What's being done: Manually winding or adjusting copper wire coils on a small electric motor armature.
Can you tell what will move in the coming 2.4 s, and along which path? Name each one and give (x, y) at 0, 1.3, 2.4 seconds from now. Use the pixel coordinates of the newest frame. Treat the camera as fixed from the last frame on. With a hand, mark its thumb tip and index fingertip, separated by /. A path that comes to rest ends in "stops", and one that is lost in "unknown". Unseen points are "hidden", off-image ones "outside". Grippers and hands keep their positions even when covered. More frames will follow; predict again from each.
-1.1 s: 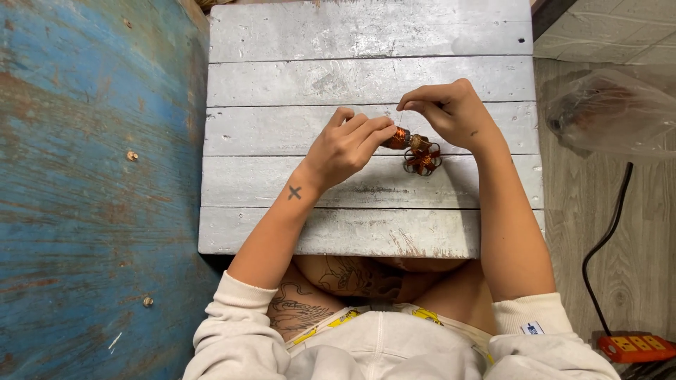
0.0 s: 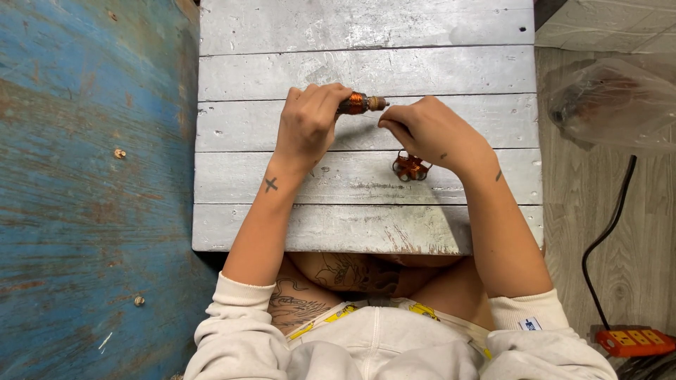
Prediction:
small motor armature with copper windings: (354, 103) (365, 100) (302, 60)
left hand: (345, 98)/(351, 90) (376, 116)/(367, 85) (309, 73)/(293, 53)
right hand: (391, 123)/(394, 132) (386, 114)/(375, 123) (381, 115)/(379, 111)

